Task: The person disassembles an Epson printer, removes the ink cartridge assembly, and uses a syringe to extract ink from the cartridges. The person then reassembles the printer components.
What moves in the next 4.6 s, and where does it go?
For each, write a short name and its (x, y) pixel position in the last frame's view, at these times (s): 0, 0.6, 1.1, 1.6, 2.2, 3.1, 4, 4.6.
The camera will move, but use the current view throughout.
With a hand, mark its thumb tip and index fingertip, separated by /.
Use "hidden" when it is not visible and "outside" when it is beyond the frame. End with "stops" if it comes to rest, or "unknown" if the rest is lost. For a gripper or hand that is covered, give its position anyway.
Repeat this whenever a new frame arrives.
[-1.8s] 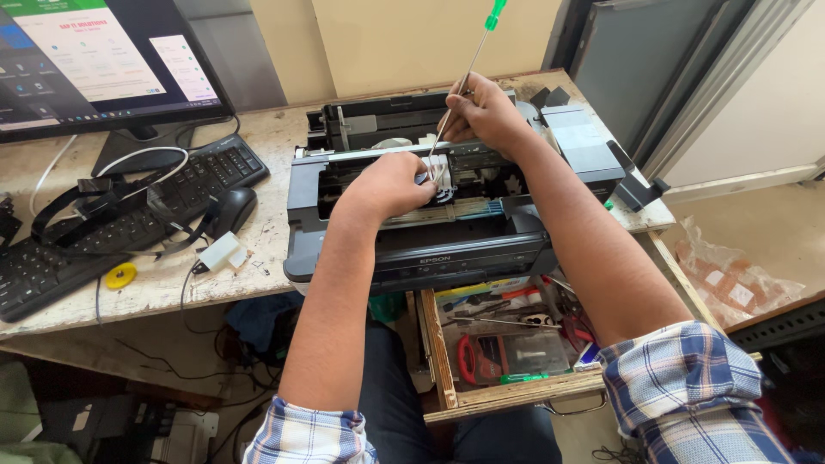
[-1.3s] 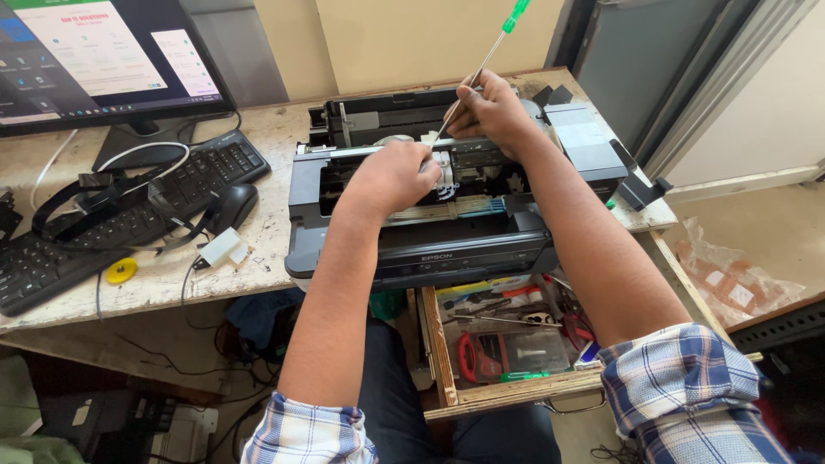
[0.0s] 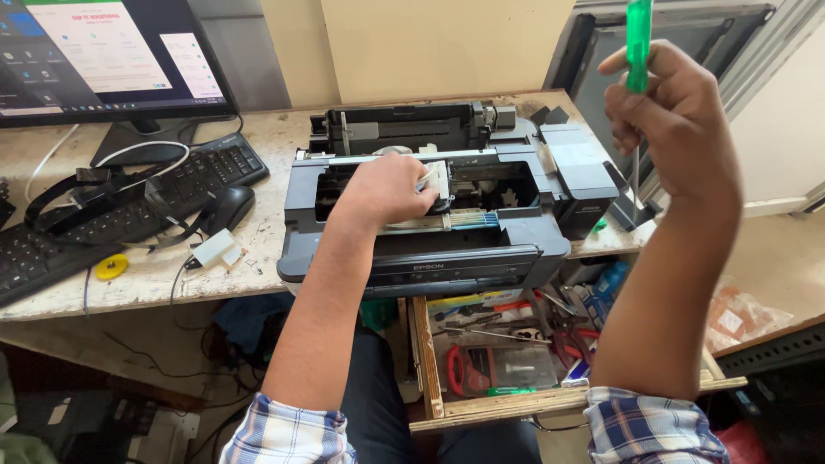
long green-handled screwdriver: (637, 103) (687, 85) (570, 153) (591, 159) (597, 146) (595, 165) hidden hidden
white ink cartridge assembly with tubes: (432, 179) (431, 181) (431, 183) (430, 171) (422, 156) (423, 155) (443, 148) (465, 146)
left hand: (430, 192)/(417, 191) (429, 184)/(413, 180) (427, 176)/(417, 166) (419, 154)/(409, 164) (407, 137)/(402, 141) (410, 138)/(403, 140) (440, 138)/(430, 138) (445, 173)/(459, 152)
right hand: (614, 93)/(609, 78) (674, 76)/(728, 42) (577, 191)/(578, 162) (586, 197)/(589, 165) (616, 171)/(624, 162) (607, 180)/(631, 177) (484, 110)/(475, 115) (470, 139)/(468, 122)

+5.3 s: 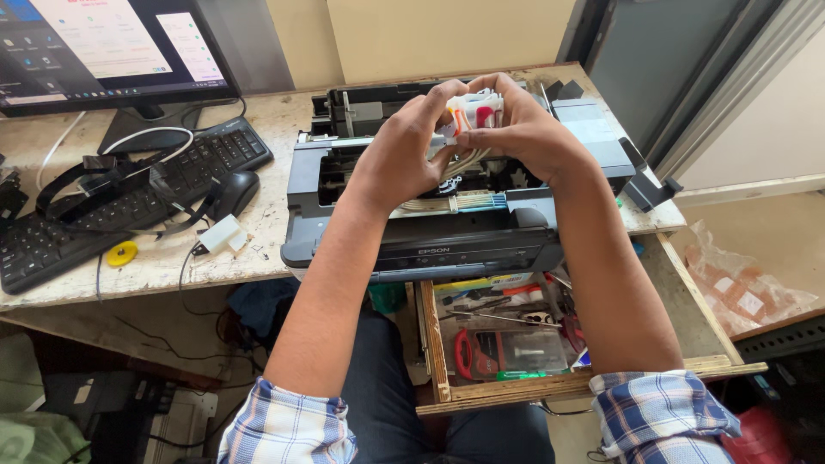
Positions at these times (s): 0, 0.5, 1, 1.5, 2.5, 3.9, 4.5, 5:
white ink cartridge assembly with tubes: (470, 115) (471, 112) (466, 114) (465, 115) (464, 124) (453, 118) (450, 120) (373, 169)
left hand: (463, 149)/(463, 87) (459, 146)/(457, 86) (461, 151)/(457, 88) (460, 152)/(453, 93) (455, 149)/(461, 102) (455, 146)/(450, 93) (449, 147)/(442, 100) (369, 196)/(364, 148)
right hand: (464, 135)/(467, 93) (471, 127)/(466, 94) (480, 117)/(460, 88) (487, 96)/(462, 84) (493, 78)/(466, 97) (479, 85)/(460, 97) (477, 88)/(453, 97) (467, 107)/(463, 98)

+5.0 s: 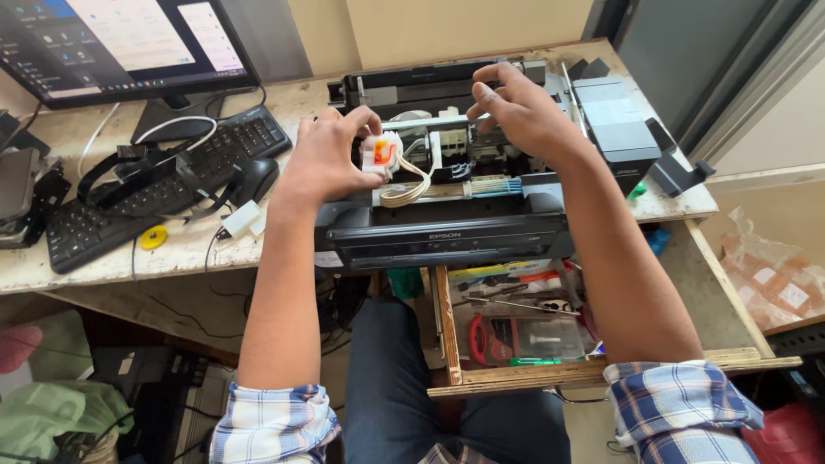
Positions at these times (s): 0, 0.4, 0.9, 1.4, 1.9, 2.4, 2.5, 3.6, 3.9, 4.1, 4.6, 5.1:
white ink cartridge assembly with tubes: (382, 153) (382, 164) (360, 155) (370, 167) stops
wooden tool drawer: (574, 309) (574, 309) (574, 309) (574, 309) (574, 309) (574, 309) (574, 309) (580, 320) (588, 351) (588, 366) (576, 356) (576, 356)
left hand: (380, 181)/(375, 132) (379, 193)/(373, 149) (366, 180)/(359, 138) (366, 168)/(363, 138) (356, 138)/(357, 134) (356, 141)/(362, 137) (355, 140)/(362, 137) (350, 140)/(350, 145) (349, 136)/(351, 141) (353, 136)/(351, 147) (361, 126)/(352, 143) (359, 130)/(351, 149)
right hand: (479, 89)/(476, 80) (459, 114)/(470, 89) (455, 120)/(470, 91) (455, 127)/(465, 102) (458, 132)/(460, 112) (498, 243)/(482, 235) (510, 262)/(495, 260) (501, 280)/(496, 269) (496, 331)/(498, 331) (506, 337)/(501, 334) (468, 279)/(463, 269) (472, 281)/(468, 275)

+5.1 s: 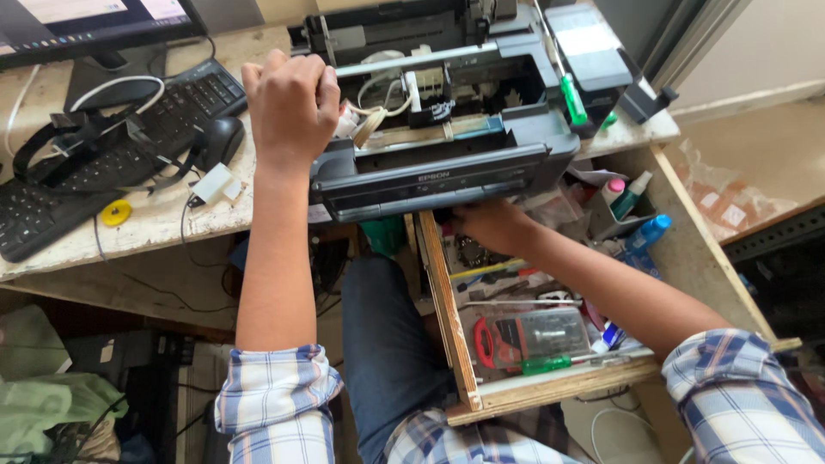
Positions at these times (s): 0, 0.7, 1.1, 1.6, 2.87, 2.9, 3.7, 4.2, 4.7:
clear plastic syringe: hidden (473, 233) (462, 95) (461, 95) (462, 116) (459, 115) (462, 97) (461, 104) (452, 97)
left hand: (327, 72)/(321, 96) (329, 71)/(321, 91) (329, 62)/(324, 83) (459, 111)/(450, 107) (454, 114)/(454, 120) (453, 111)/(453, 118) (444, 119)/(457, 93) (450, 117)/(462, 95) (452, 116)/(452, 102)
right hand: (458, 233)/(454, 227) (485, 227)/(462, 216) (489, 69)/(484, 62) (471, 81)/(469, 76) (472, 104)/(473, 13) (465, 102)/(469, 12) (506, 68)/(496, 53) (499, 84)/(489, 74) (464, 106)/(465, 89)

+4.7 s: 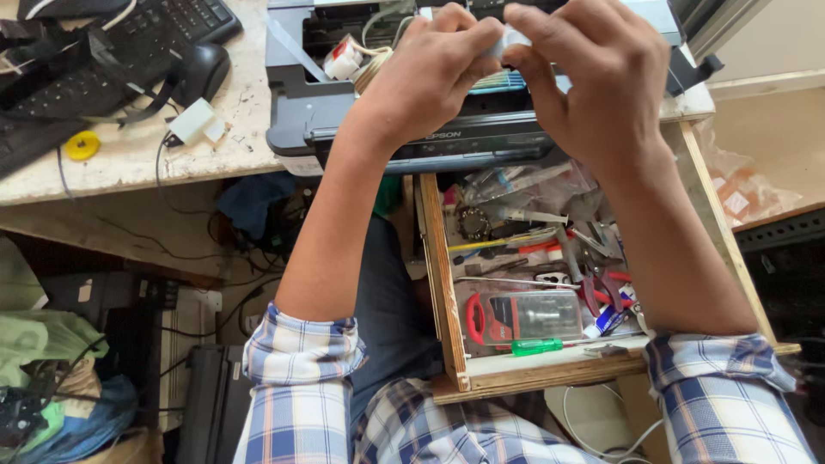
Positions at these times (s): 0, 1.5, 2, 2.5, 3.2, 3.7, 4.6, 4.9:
clear plastic syringe: (500, 43) (496, 36) (496, 32) (485, 26) outside outside (490, 5) (493, 9)
left hand: (493, 69)/(494, 50) (497, 54)/(493, 31) (499, 54)/(493, 37) (494, 48)/(489, 11) (484, 17)/outside (486, 18)/outside (481, 25)/(481, 8) (481, 29)/(482, 6)
right hand: (519, 54)/(524, 31) (455, 202)/(450, 198) (457, 201)/(462, 201) (491, 232)/(475, 224) outside outside outside outside

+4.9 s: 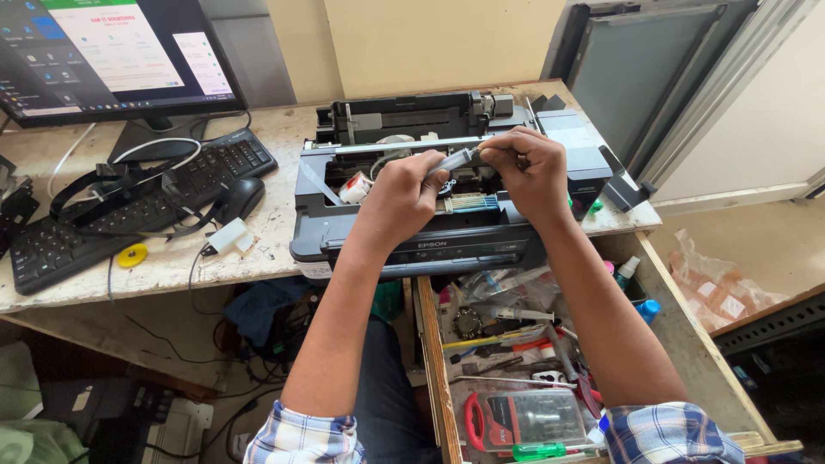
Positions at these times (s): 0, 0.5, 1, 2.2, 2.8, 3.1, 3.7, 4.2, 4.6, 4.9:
clear plastic syringe: (452, 161) (452, 161) (452, 162) (449, 166) (450, 165) (441, 145) (408, 144) (400, 154) (427, 151) (413, 155)
short thin flexible tube: (495, 151) (493, 150) (498, 152) (494, 156) (491, 155) (459, 105) (372, 76) (359, 78) (406, 87) (378, 82)
left hand: (445, 173)/(445, 159) (442, 174)/(443, 161) (440, 173)/(439, 166) (437, 175)/(437, 168) (441, 174)/(439, 169) (442, 154)/(437, 152) (412, 141)/(416, 146) (398, 134)/(410, 148) (420, 151)/(429, 164) (406, 139)/(424, 153)
right hand: (484, 152)/(485, 146) (483, 152)/(483, 147) (480, 150)/(481, 138) (482, 155)/(481, 149) (479, 156)/(480, 150) (499, 127)/(524, 104) (423, 206)/(429, 186) (428, 241)/(425, 231) (443, 201)/(427, 199) (440, 232)/(432, 226)

